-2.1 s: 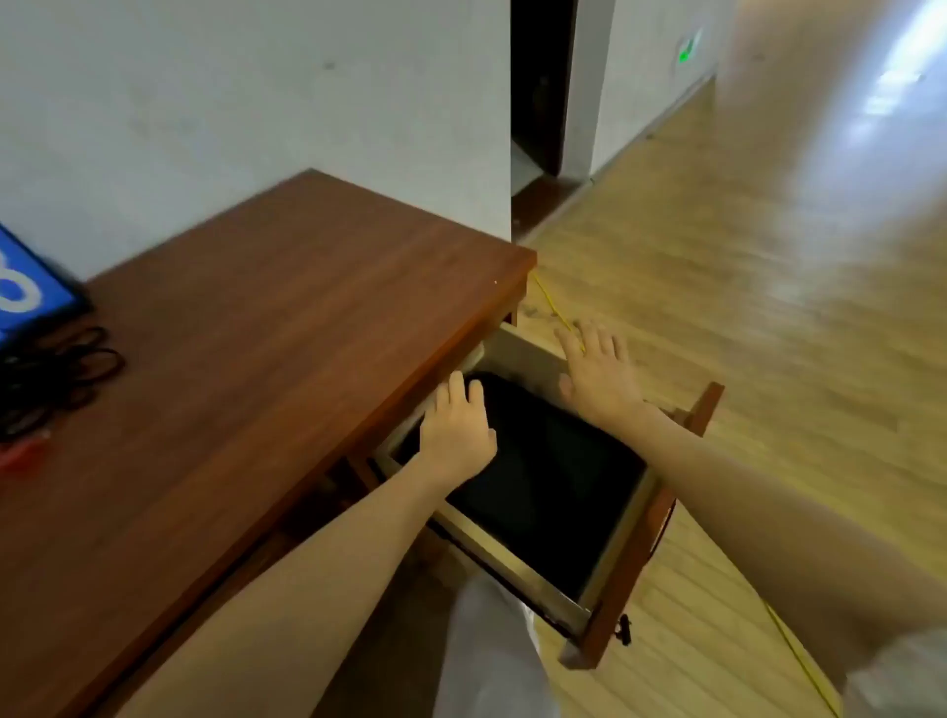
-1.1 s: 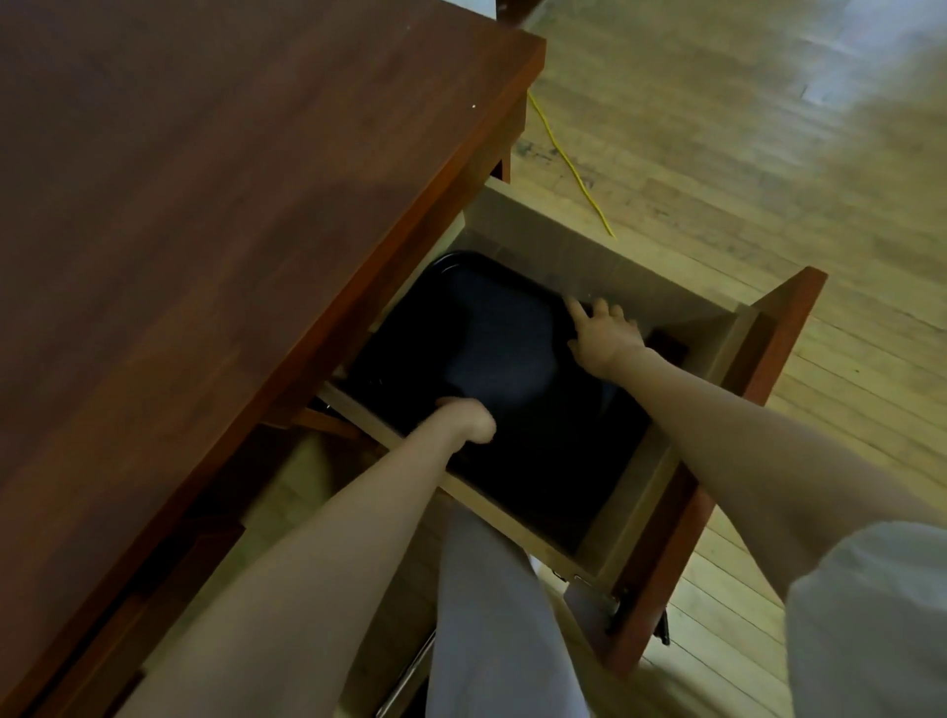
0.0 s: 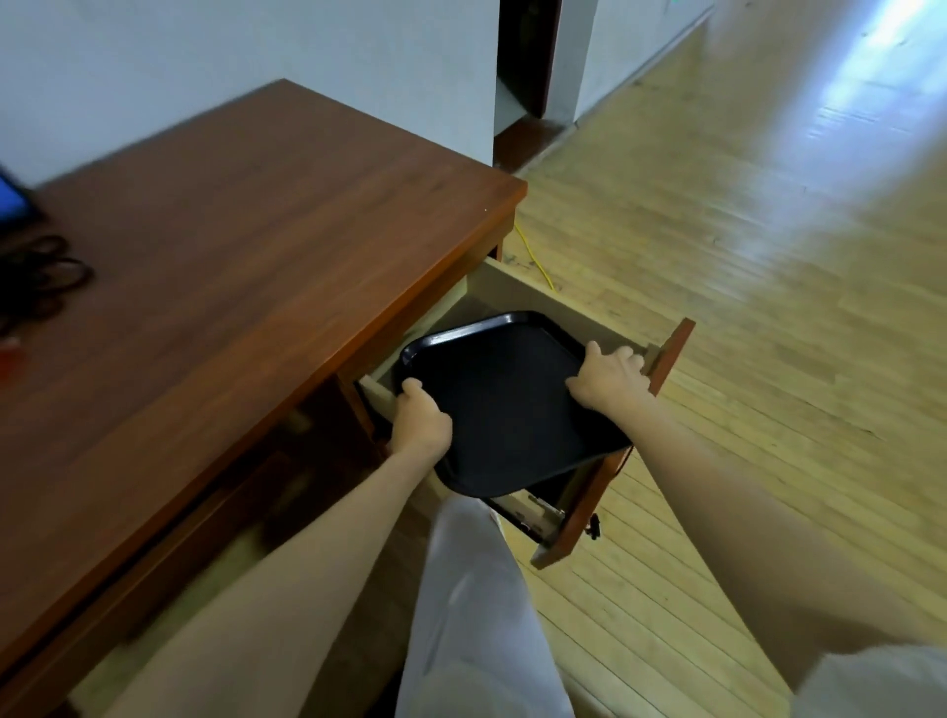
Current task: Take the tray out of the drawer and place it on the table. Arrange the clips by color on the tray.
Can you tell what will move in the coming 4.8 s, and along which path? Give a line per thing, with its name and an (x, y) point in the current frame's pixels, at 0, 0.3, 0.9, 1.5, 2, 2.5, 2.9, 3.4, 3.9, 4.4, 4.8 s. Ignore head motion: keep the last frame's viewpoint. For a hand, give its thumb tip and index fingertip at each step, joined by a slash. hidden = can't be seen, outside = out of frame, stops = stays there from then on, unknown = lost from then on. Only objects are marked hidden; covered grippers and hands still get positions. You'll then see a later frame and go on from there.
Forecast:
black plastic tray: (511, 401) (522, 429) (412, 433) (40, 569) outside outside outside outside outside outside outside
left hand: (432, 418)/(419, 382) (428, 433)/(420, 394) (290, 439)/(283, 409) outside outside outside outside outside outside outside outside
right hand: (573, 377)/(594, 352) (592, 407)/(628, 374) (504, 392)/(535, 350) (157, 452)/(172, 425) outside (7, 476)/outside (102, 443)/(125, 368) (103, 396)/(89, 359) (16, 475)/(19, 433) (20, 441)/(15, 409) (25, 442)/(21, 407)

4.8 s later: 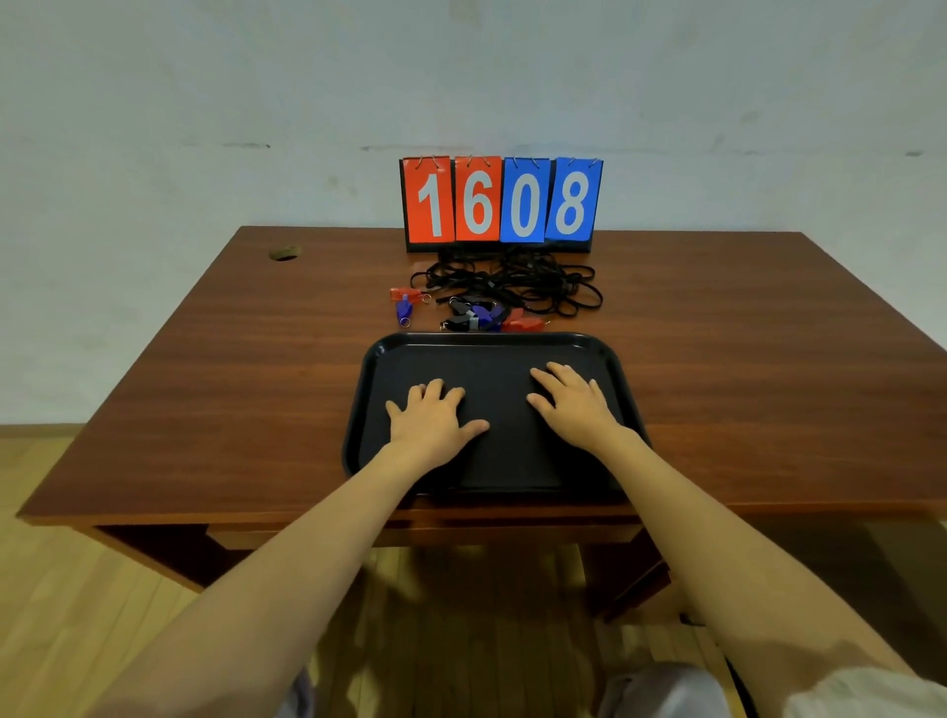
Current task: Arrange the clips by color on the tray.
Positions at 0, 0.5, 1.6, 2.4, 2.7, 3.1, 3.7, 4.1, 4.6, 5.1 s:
red whistle-shaped clip: (407, 295) (407, 295) (446, 298) (409, 372) (400, 357) (399, 361) (398, 355) (401, 363) stops
red whistle-shaped clip: (528, 324) (528, 324) (513, 310) (473, 341) (477, 351) (452, 348) (427, 354) (418, 357) stops
left hand: (487, 419)/(459, 385) (439, 326)/(429, 313) (454, 295)/(446, 280) (396, 374)/(416, 347) (395, 364)/(405, 338) (388, 361)/(401, 337) stops
right hand: (532, 392)/(535, 366) (518, 322)/(523, 305) (506, 317)/(513, 308) (472, 333)/(474, 313) (468, 346)/(472, 339) (454, 349)/(447, 334) (424, 368)/(420, 343) (417, 361)/(412, 347) (421, 368)/(413, 340) (423, 363)/(409, 336)

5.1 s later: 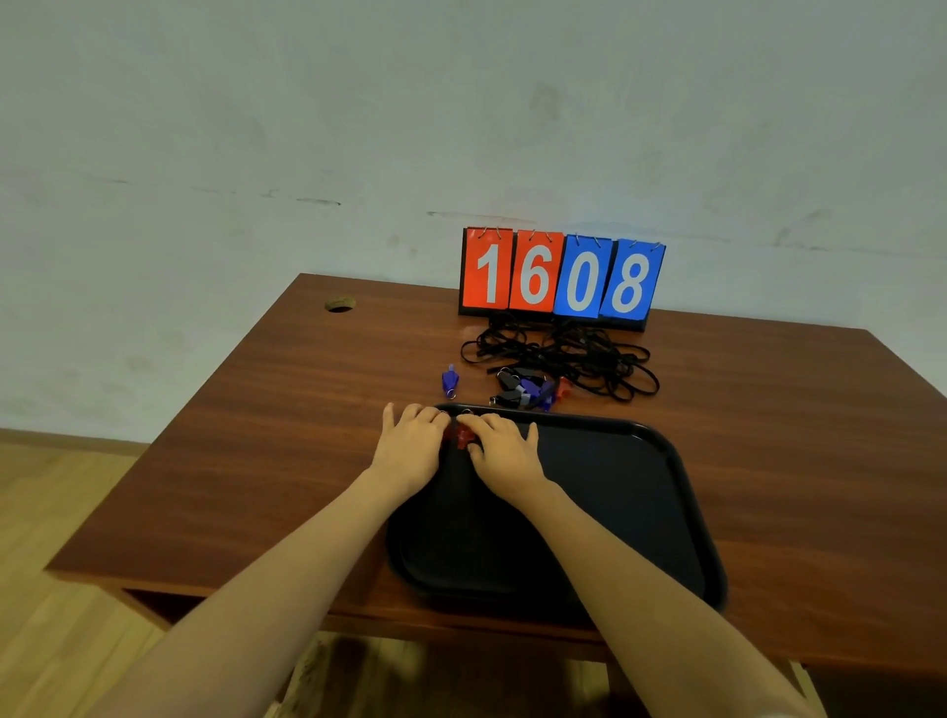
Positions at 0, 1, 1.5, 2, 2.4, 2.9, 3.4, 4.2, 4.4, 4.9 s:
red whistle-shaped clip: (561, 388) (562, 390) (567, 386) (579, 386) (540, 431) (502, 428) (494, 429) (496, 435) hidden hidden
blue whistle-shaped clip: (450, 380) (453, 372) (474, 382) (498, 394) (472, 442) (436, 437) (438, 435) (479, 440) (498, 447) (585, 438)
left hand: (436, 434)/(449, 408) (454, 395)/(465, 368) (442, 384)/(454, 379) (502, 408)/(512, 376) (478, 461)/(475, 414) (436, 457)/(439, 422) (432, 439)/(445, 413) (470, 444)/(480, 395) (485, 448)/(497, 402) (501, 424)/(500, 403)
right hand: (472, 441)/(459, 410) (580, 404)/(563, 380) (575, 393)/(571, 384) (575, 395)/(584, 368) (526, 440)/(540, 417) (487, 434)/(503, 420) (480, 436)/(500, 406) (510, 448)/(493, 425) (507, 461)/(498, 429) (598, 445)/(604, 447)

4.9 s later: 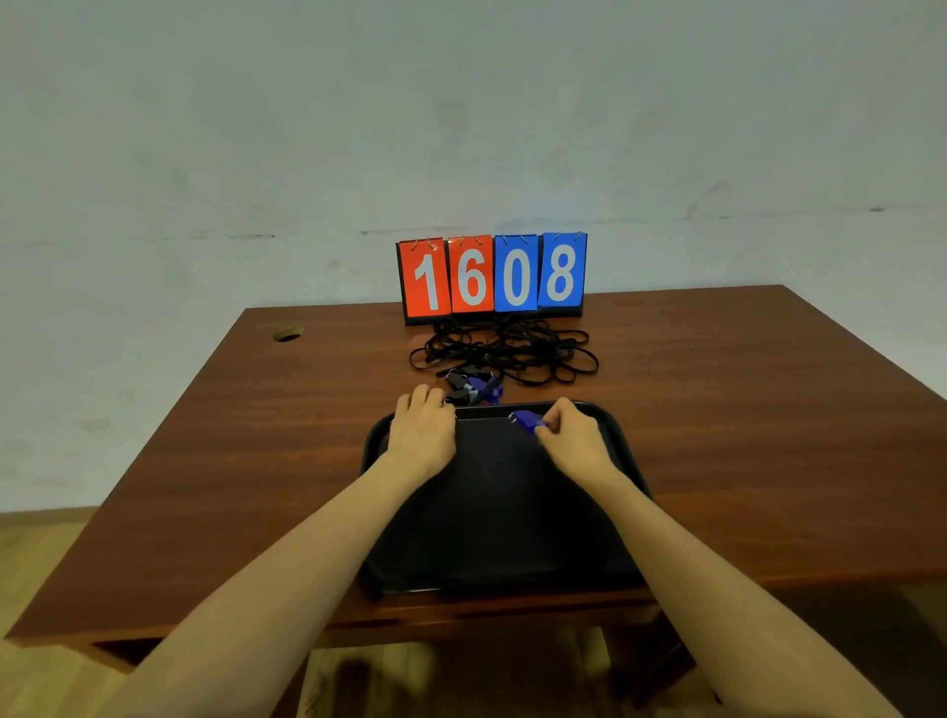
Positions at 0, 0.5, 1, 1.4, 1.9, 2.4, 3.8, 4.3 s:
blue whistle-shaped clip: (528, 422) (541, 419) (524, 418) (524, 419) (513, 409) (473, 429) stops
blue whistle-shaped clip: (476, 385) (487, 382) (498, 378) (493, 377) (486, 357) (434, 371) (525, 421) (522, 413)
left hand: (448, 422)/(446, 403) (503, 393)/(498, 369) (498, 380)/(497, 363) (504, 377)/(499, 349) (489, 349)/(477, 348) (434, 384)/(426, 364) (464, 399)/(464, 386) (492, 388)/(477, 370)
right hand: (540, 426)/(546, 428) (550, 428)/(558, 428) (529, 425)/(539, 426) (528, 426)/(532, 416) (506, 422)/(515, 399) (464, 446)/(471, 413) (513, 424)/(527, 413) (515, 414)/(517, 392)

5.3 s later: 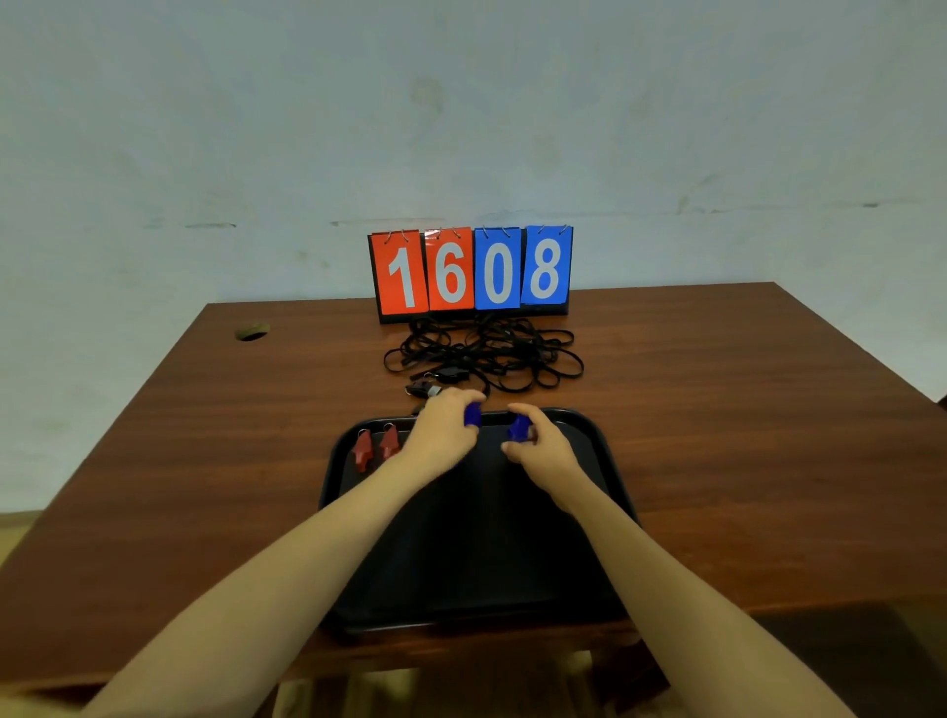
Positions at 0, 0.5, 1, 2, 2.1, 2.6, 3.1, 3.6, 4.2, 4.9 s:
blue whistle-shaped clip: (519, 429) (518, 426) (516, 434) (505, 435) (500, 433) (493, 436) stops
blue whistle-shaped clip: (472, 415) (476, 442) (473, 450) (469, 438) (469, 438) (474, 444) (466, 438) stops
black whistle-shaped clip: (422, 389) (422, 389) (422, 389) (422, 389) (422, 389) (422, 389) (422, 389) (424, 381) (436, 372) (525, 404)
black whistle-shaped clip: (428, 406) (428, 406) (428, 406) (428, 406) (428, 406) (428, 406) (426, 403) (423, 401) (424, 404) (467, 418)
left hand: (472, 423)/(483, 389) (488, 452)/(476, 423) (478, 458)/(478, 423) (448, 450)/(451, 419) (446, 451)/(449, 418) (466, 452)/(473, 420) (437, 424)/(443, 396) (432, 397)/(416, 401) (422, 404)/(424, 393) (488, 423)/(491, 411)
right hand: (503, 445)/(509, 405) (504, 443)/(508, 400) (503, 449)/(506, 406) (503, 446)/(496, 407) (498, 448)/(494, 401) (486, 453)/(491, 414) (483, 422)/(481, 380) (422, 377)/(418, 369) (440, 368)/(434, 355) (532, 406)/(523, 383)

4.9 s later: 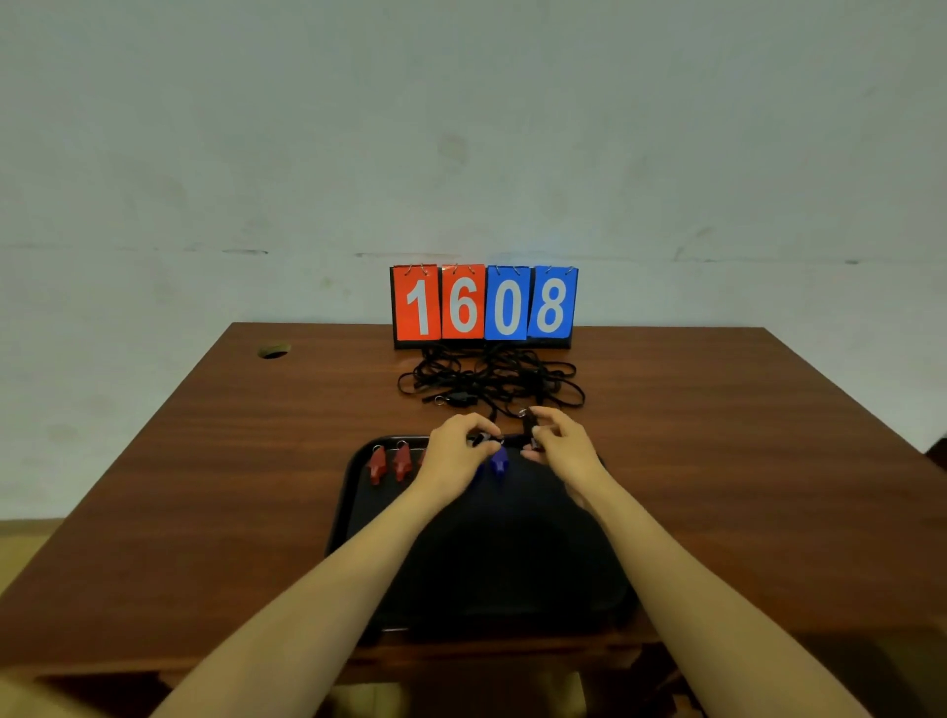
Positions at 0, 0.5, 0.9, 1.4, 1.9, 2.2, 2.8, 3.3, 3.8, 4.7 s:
black whistle-shaped clip: (531, 428) (530, 462) (523, 461) stops
black whistle-shaped clip: (478, 437) (478, 461) (479, 459) (481, 461) (480, 460) (504, 457) (551, 444) (546, 457) (546, 457) (551, 463)
black whistle-shaped clip: (460, 398) (460, 398) (460, 398) (460, 398) (460, 398) (460, 398) (460, 398) (460, 398) (466, 402) (550, 437)
left hand: (497, 442)/(500, 431) (494, 468)/(494, 441) (488, 475)/(475, 432) (491, 475)/(487, 435) (487, 473)/(487, 439) (511, 477)/(501, 439) (501, 436)/(505, 412) (456, 407)/(458, 384) (450, 405)/(450, 393) (532, 434)/(539, 424)
right hand: (537, 429)/(529, 408) (535, 460)/(539, 456) (532, 450)/(533, 452) (518, 464)/(527, 446) (516, 460)/(529, 446) (528, 443)/(538, 435) (545, 449)/(552, 443) (536, 464)/(549, 452) (536, 460)/(548, 444) (554, 446)/(546, 410)

